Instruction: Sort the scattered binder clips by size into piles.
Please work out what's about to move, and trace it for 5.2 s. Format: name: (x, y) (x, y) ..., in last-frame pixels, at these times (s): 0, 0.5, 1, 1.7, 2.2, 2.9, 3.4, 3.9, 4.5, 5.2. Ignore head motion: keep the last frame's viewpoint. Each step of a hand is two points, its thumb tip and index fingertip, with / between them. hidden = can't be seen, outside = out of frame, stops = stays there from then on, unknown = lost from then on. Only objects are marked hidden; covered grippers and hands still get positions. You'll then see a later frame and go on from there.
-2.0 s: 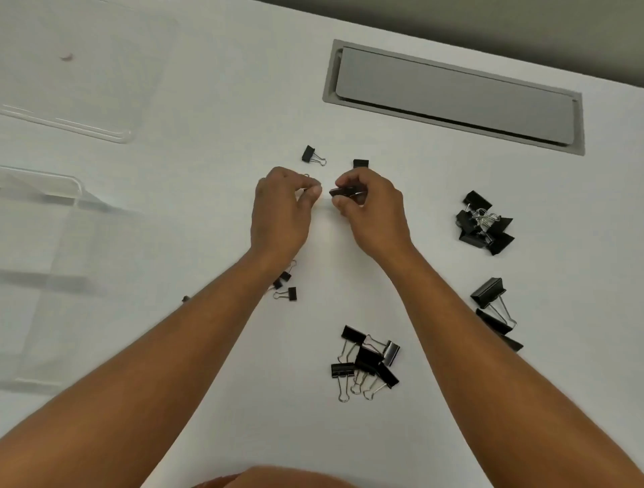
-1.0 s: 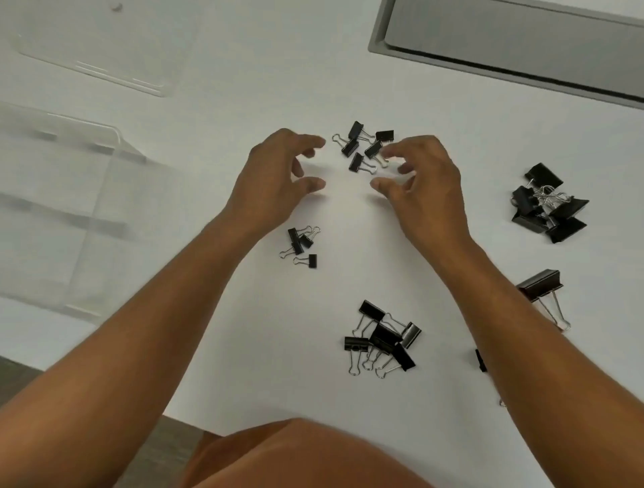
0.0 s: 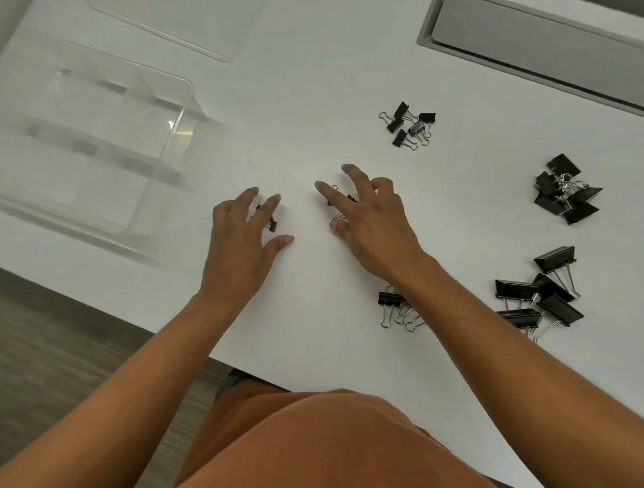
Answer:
medium black binder clip: (390, 300) (390, 300) (390, 300) (390, 300) hidden hidden (380, 316) (366, 313) (368, 306) (371, 297)
medium black binder clip: (432, 314) (432, 314) (432, 314) (427, 314) (424, 313) (419, 314) (415, 315) (415, 306) (420, 304) (419, 325)
large black binder clip: (554, 260) (554, 260) (554, 260) (554, 260) (554, 260) (546, 279) stops
large black binder clip: (519, 319) (519, 319) (519, 319) (519, 319) (512, 321) (503, 324) (494, 329) stops
large black binder clip: (515, 290) (515, 290) (515, 290) (515, 290) (513, 296) (511, 304) stops
left hand: (287, 236)/(272, 198) (337, 216)/(342, 207) (342, 221)/(343, 196) (363, 274)/(370, 241) (409, 297)/(418, 276) (488, 326)/(511, 278) (376, 325)/(382, 288) (369, 320)/(365, 314) (385, 299)/(387, 293) (384, 306)/(384, 293)
right hand: (337, 217)/(325, 184) (403, 207)/(381, 190) (412, 229)/(410, 191) (374, 304)/(395, 267) (491, 280)/(511, 254) (561, 293)/(561, 275) (395, 325)/(411, 302) (402, 325)/(407, 324) (376, 320)/(374, 324) (406, 327)/(411, 315)

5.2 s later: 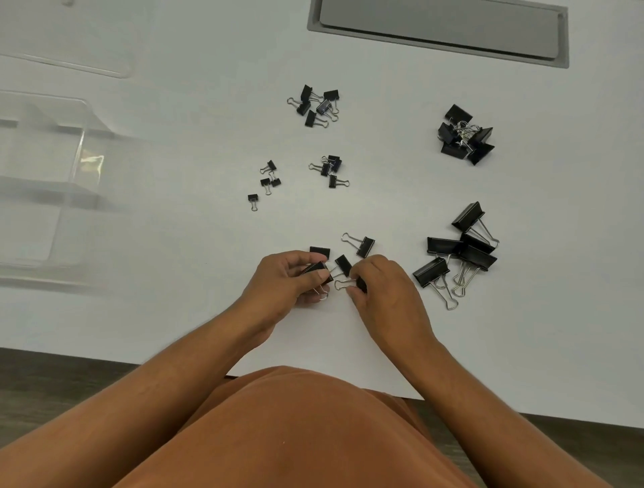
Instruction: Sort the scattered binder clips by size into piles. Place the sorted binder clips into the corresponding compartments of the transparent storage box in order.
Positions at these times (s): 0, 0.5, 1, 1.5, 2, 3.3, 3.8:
medium black binder clip: (314, 271) (316, 275) (305, 280) (300, 287) (269, 284) hidden hidden
medium black binder clip: (343, 265) (340, 278) (311, 267) (300, 261) (270, 253) outside hidden
left hand: (324, 274)/(324, 263) (316, 259)/(329, 265) (303, 260)/(316, 252) (304, 278)/(305, 251) (276, 270)/(277, 243) outside outside
right hand: (353, 290)/(354, 278) (337, 279)/(337, 268) (343, 264)/(333, 257) (347, 282)/(333, 265) (324, 243)/(307, 222) (4, 220)/(2, 201) outside

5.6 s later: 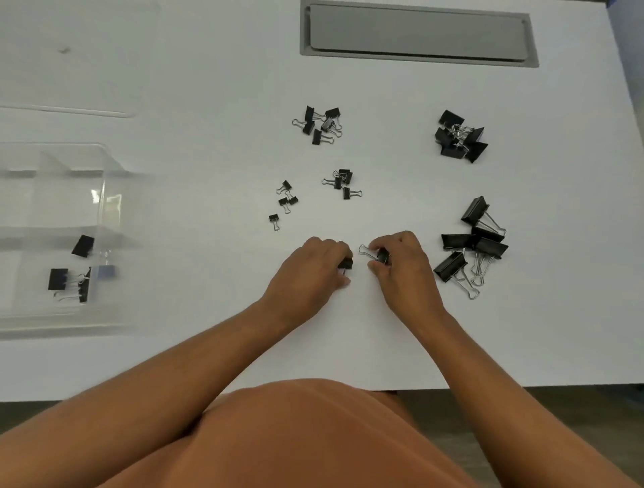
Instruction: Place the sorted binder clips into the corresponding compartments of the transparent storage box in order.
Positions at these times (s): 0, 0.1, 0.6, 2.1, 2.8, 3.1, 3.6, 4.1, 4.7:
smaller black binder clip: (347, 193) (347, 193) (347, 193) (347, 194) (380, 200) hidden hidden hidden hidden
smaller black binder clip: (344, 172) (344, 172) (344, 172) (344, 172) (344, 172) (344, 172) (344, 172) (344, 172) (355, 186)
medium black binder clip: (382, 256) (379, 257) (162, 286) hidden hidden hidden hidden hidden hidden
medium black binder clip: (345, 264) (331, 269) (56, 267) hidden hidden hidden hidden hidden hidden
left hand: (345, 274)/(343, 260) (337, 275)/(334, 264) (73, 257)/(67, 251) (299, 232)/(308, 218) (331, 187)/(336, 185) (347, 191)/(340, 182) (339, 196)/(330, 210) (345, 193)/(349, 190) (330, 208)/(330, 197)
right hand: (376, 263)/(371, 247) (371, 264)/(369, 246) (164, 281)/(165, 287) (333, 205)/(347, 193) (390, 198)/(382, 188) (369, 162)/(358, 156) (355, 170)/(357, 171) (384, 152)/(368, 148) (346, 169)/(352, 187)

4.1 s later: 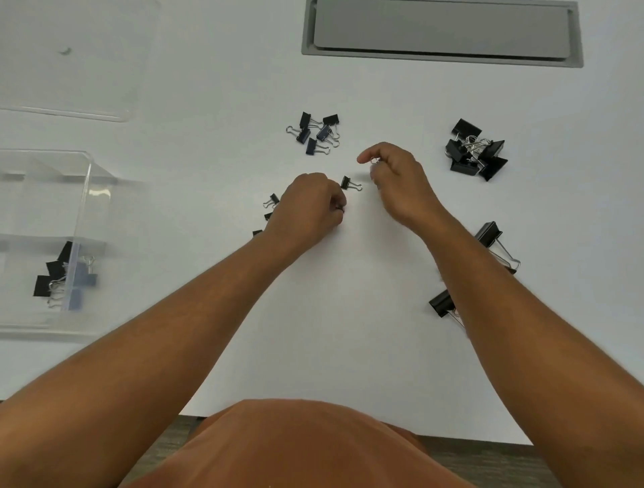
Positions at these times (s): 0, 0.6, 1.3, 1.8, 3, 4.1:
smaller black binder clip: (346, 183) (345, 205) (64, 260) hidden hidden hidden
left hand: (335, 210)/(340, 207) (311, 230)/(313, 217) (16, 280)/(7, 258) outside outside (250, 249)/(247, 225)
right hand: (379, 167)/(362, 162) (332, 187)/(340, 206) (37, 246)/(39, 271) outside outside (282, 225)/(274, 210)

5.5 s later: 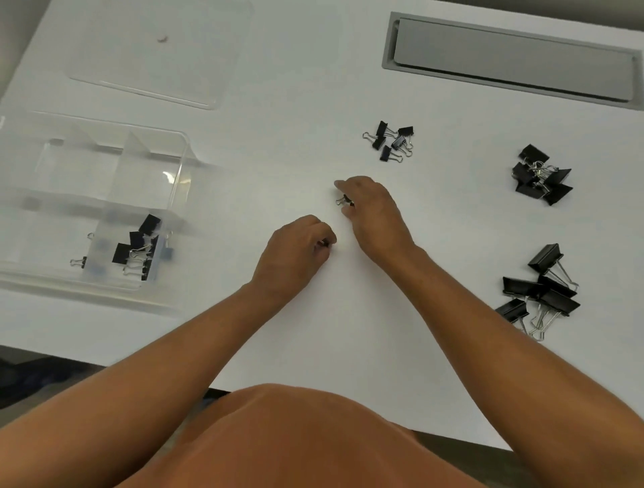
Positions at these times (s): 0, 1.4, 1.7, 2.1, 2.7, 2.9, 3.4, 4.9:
left hand: (320, 247)/(328, 243) outside outside (6, 232)/(13, 199) (65, 238)/(77, 213) (135, 227)/(150, 201) (274, 235)/(288, 205) (26, 265)/(15, 235)
right hand: (353, 207)/(339, 188) (0, 212)/(10, 208) (35, 208)/(29, 203) (27, 241)/(23, 232) (94, 228)/(87, 220) (164, 224)/(162, 206) (298, 228)/(295, 210) (67, 244)/(78, 238)

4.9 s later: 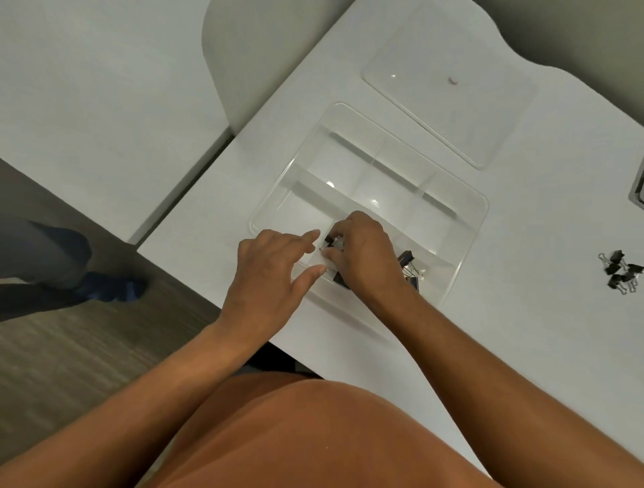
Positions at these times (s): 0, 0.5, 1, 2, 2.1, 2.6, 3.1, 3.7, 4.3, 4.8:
left hand: (321, 268)/(314, 232) (321, 266)/(314, 234) (325, 215)/(341, 217) (309, 232)/(314, 213) (311, 231)/(314, 212) (315, 219)/(317, 207) (323, 216)/(348, 226) (319, 227)/(338, 230) (294, 234)/(315, 233) (306, 241)/(309, 227)
right hand: (326, 247)/(331, 243) (334, 252)/(335, 248) (326, 237)/(326, 228) (356, 235)/(350, 238) (391, 209)/(379, 205) (410, 207)/(405, 201) (343, 227)/(347, 204) (379, 231)/(366, 227) (384, 241)/(372, 254) (368, 241)/(350, 238)

